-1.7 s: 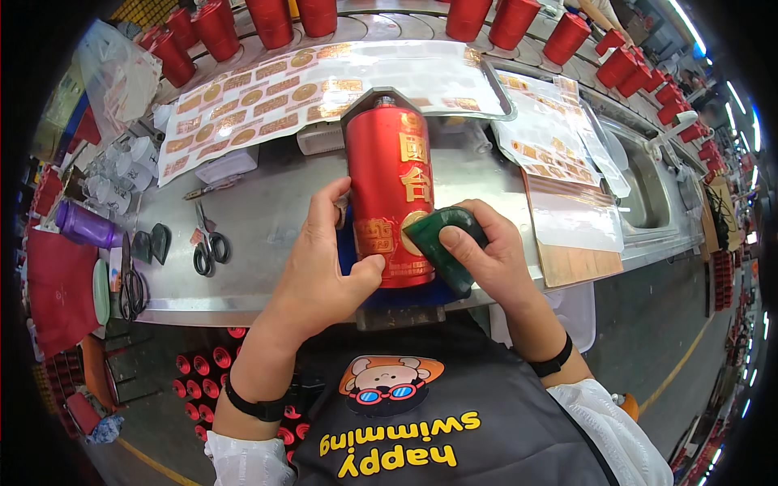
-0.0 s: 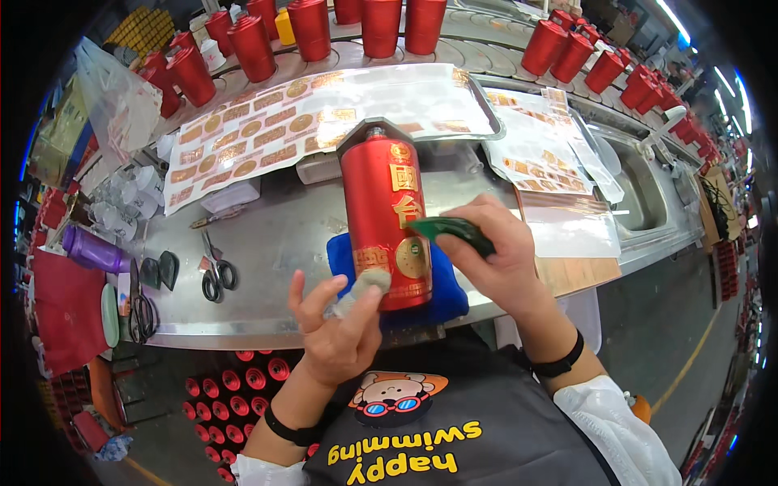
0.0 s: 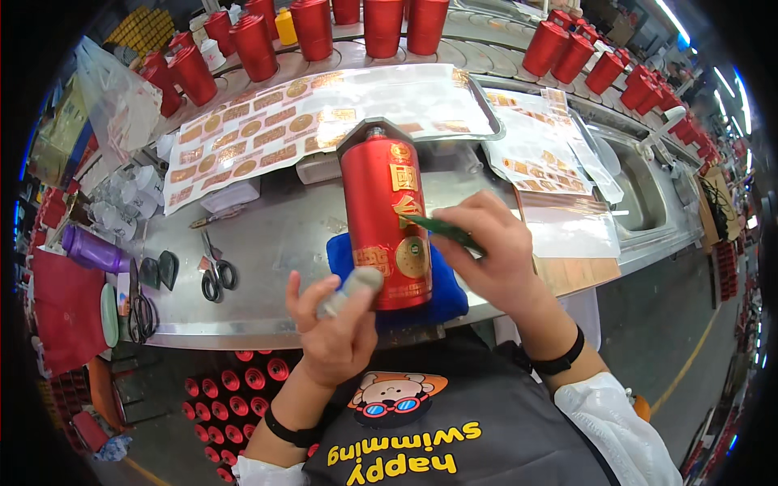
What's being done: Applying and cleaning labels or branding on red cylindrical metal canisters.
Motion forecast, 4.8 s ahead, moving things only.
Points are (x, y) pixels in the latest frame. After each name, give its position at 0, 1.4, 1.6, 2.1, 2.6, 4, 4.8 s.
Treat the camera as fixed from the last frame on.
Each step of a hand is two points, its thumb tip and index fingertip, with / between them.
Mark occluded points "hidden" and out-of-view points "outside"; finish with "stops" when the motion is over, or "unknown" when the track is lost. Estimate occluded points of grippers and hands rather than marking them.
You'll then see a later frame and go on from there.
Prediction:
dark green squeegee: (445, 232) hidden hidden hidden (545, 227) (444, 264) (443, 262)
thin gold decal strip: hidden hidden hidden (559, 202) (489, 259) (400, 296) (400, 296)
left hand: (375, 316)/(362, 279) (388, 300)/(341, 239) (385, 300)/(339, 240) (391, 301)/(337, 237) (397, 301)/(346, 235) (367, 310)/(359, 310) (369, 307)/(363, 303)
right hand: (436, 247)/(439, 223) (563, 233)/(551, 217) (572, 228)/(565, 216) (552, 223)/(552, 217) (522, 265)/(525, 259) (417, 272)/(433, 262) (410, 273)/(429, 260)

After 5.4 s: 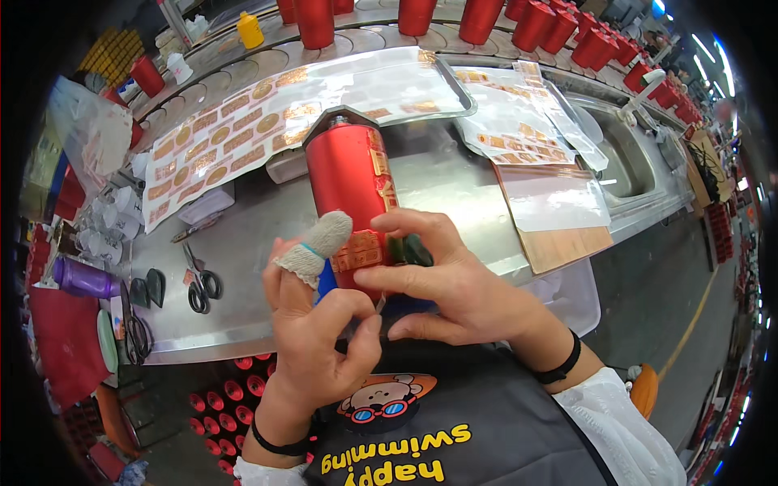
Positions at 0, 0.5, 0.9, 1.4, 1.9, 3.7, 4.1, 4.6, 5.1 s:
dark green squeegee: (416, 250) (481, 234) (489, 236) (481, 238) hidden hidden hidden (470, 261) (508, 255)
thin gold decal strip: (411, 275) (438, 264) (440, 275) (432, 311) (378, 292) (387, 288) (387, 290) (405, 284) (424, 280)
left hand: (358, 318)/(355, 312) (384, 308)/(376, 271) (364, 318)/(351, 284) (411, 322)/(393, 313) (351, 295)/(345, 294) (360, 286)/(331, 259) (355, 316)/(349, 316) (358, 311)/(360, 317) (362, 311)/(367, 316)
right hand: (398, 327)/(377, 286) (459, 294)/(468, 286) (463, 297)/(472, 287) (458, 319)/(473, 302) (401, 292)/(412, 281) (412, 287)/(427, 278) (412, 287)/(424, 277) (434, 291)/(450, 279) (474, 281)/(480, 271)

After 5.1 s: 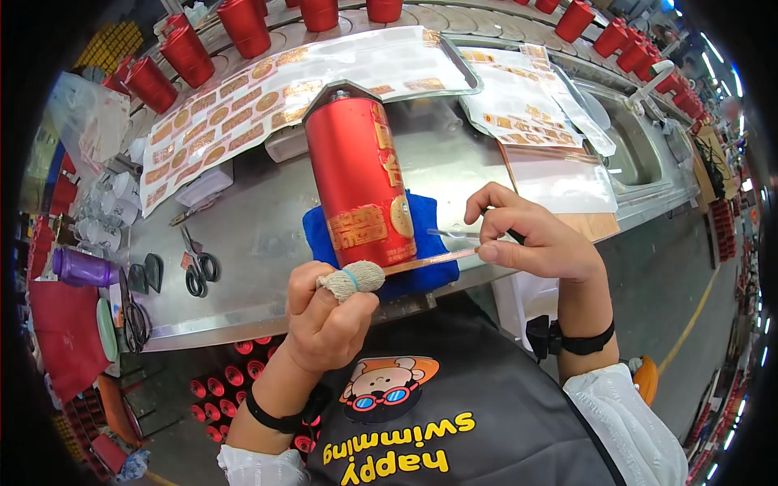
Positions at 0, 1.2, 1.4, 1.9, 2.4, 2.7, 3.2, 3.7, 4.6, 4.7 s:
dark green squeegee: (515, 236) (504, 234) (506, 235) (502, 233) (500, 235) (498, 236) (493, 238) (482, 238) (470, 241) (468, 241)
left hand: (362, 293)/(368, 297) (373, 290)/(392, 294) (370, 287)/(388, 292) (373, 289)/(389, 293) (371, 290)/(389, 292) (373, 287)/(387, 292) (375, 287)/(384, 293) (375, 286)/(389, 291) (375, 289)/(395, 294) (376, 290)/(395, 295)
right hand: (480, 262)/(487, 252) (472, 257)/(472, 246) (474, 255)/(481, 252) (472, 251)/(480, 252) (468, 253)/(476, 252) (467, 255)/(472, 254) (463, 255)/(471, 256) (453, 257)/(458, 254) (439, 261)/(443, 258) (439, 259)/(444, 259)

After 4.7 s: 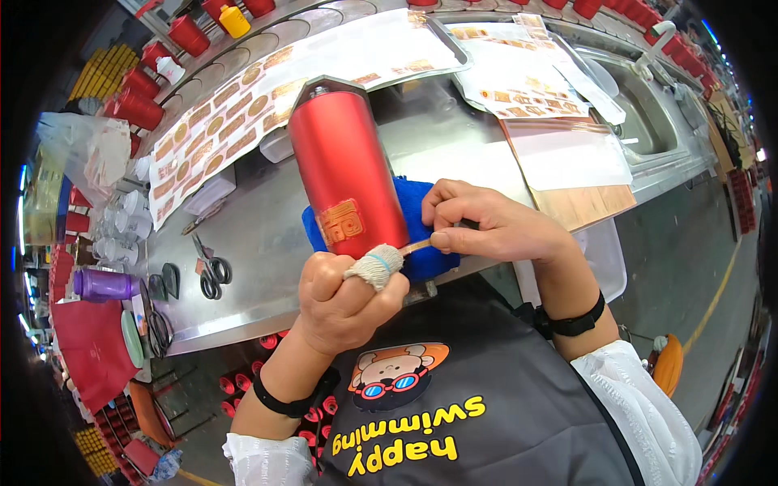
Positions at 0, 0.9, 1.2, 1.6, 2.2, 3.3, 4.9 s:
dark green squeegee: (467, 225) (456, 228) (454, 228) (448, 232) (449, 238) (435, 245) (435, 245)
thin gold decal strip: (415, 247) (404, 252) (406, 251) (401, 253) (380, 262) (390, 258) (392, 257)
left hand: (376, 280)/(393, 285) (370, 279)/(384, 285) (375, 285)/(389, 285) (375, 285)/(391, 286) (370, 258)/(334, 209) (378, 251)/(309, 198) (374, 249)/(309, 193)
right hand: (436, 246)/(444, 245) (426, 252)/(433, 246) (424, 252)/(427, 245) (415, 253)/(423, 246) (420, 260)/(432, 248) (409, 265)/(425, 248) (407, 265)/(427, 248)

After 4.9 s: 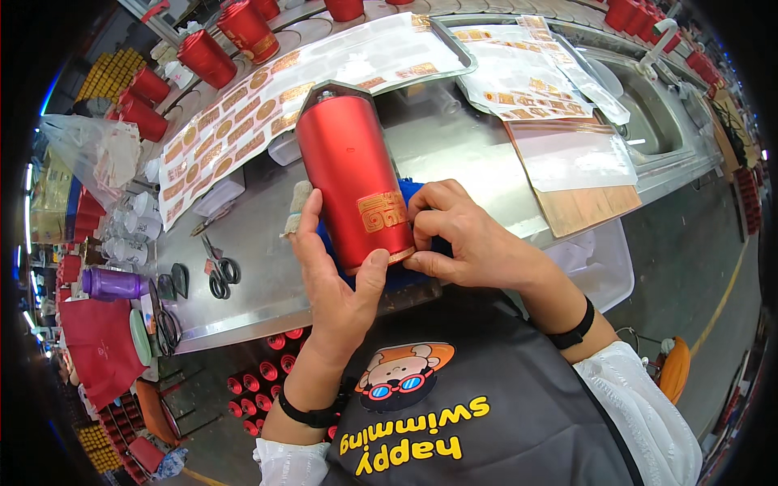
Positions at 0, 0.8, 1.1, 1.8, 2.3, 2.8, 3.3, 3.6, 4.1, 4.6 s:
dark green squeegee: (440, 245) (470, 215) (449, 260) (452, 263) (446, 261) (448, 265) (446, 270) stops
thin gold decal strip: (397, 258) (395, 257) (391, 259) (397, 257) (391, 260) (393, 258) (392, 258) (356, 270) (390, 259) (386, 259)
right hand: (412, 266)/(432, 249) (466, 212)/(446, 167) (450, 254)/(423, 219) (452, 257)/(426, 226) (449, 258)/(421, 231) (445, 259)/(420, 231) (446, 264)/(425, 235) (441, 261)/(421, 237) stops

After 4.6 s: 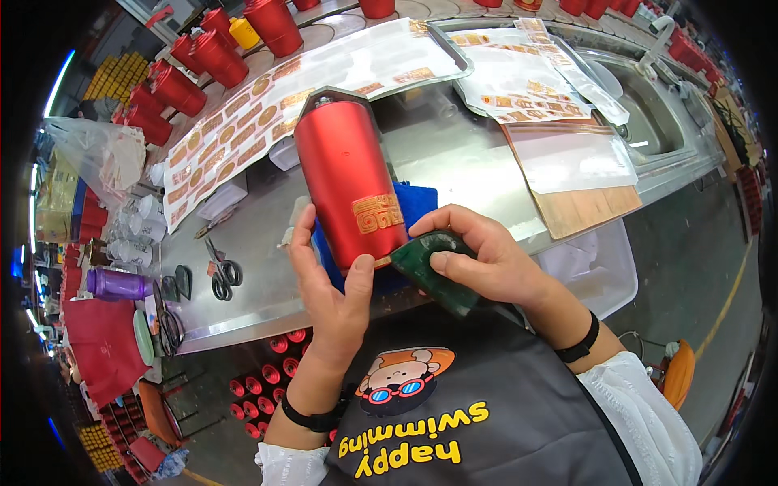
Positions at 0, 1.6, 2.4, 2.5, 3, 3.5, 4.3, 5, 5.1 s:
red metal bottle with gold lettering: (351, 185) (347, 185) (350, 184) (350, 185) (353, 181) (349, 183) (346, 189) (342, 212) (344, 207)
dark green squeegee: (436, 269) (380, 268) (394, 274) (394, 273) (403, 271) (400, 275) (441, 234) hidden hidden
thin gold decal strip: (382, 261) (352, 271) (366, 268) (366, 267) (382, 261) (369, 265) (367, 268) (371, 300) (379, 292)
left hand: (364, 254)/(312, 210) (341, 283)/(323, 257) (370, 258)/(324, 207) (370, 260)/(324, 208) (380, 261)/(353, 204) (385, 259)/(332, 203) (365, 269)/(305, 215) (353, 282)/(290, 233) (365, 299)/(299, 230)
right hand: (435, 259)/(415, 237) (415, 283)/(405, 277) (429, 278)/(411, 277) (430, 278)/(411, 276) (440, 276)/(417, 270) (439, 279)/(414, 278) (449, 251)/(432, 219) (589, 78)/(575, 73) (586, 72)/(587, 69)

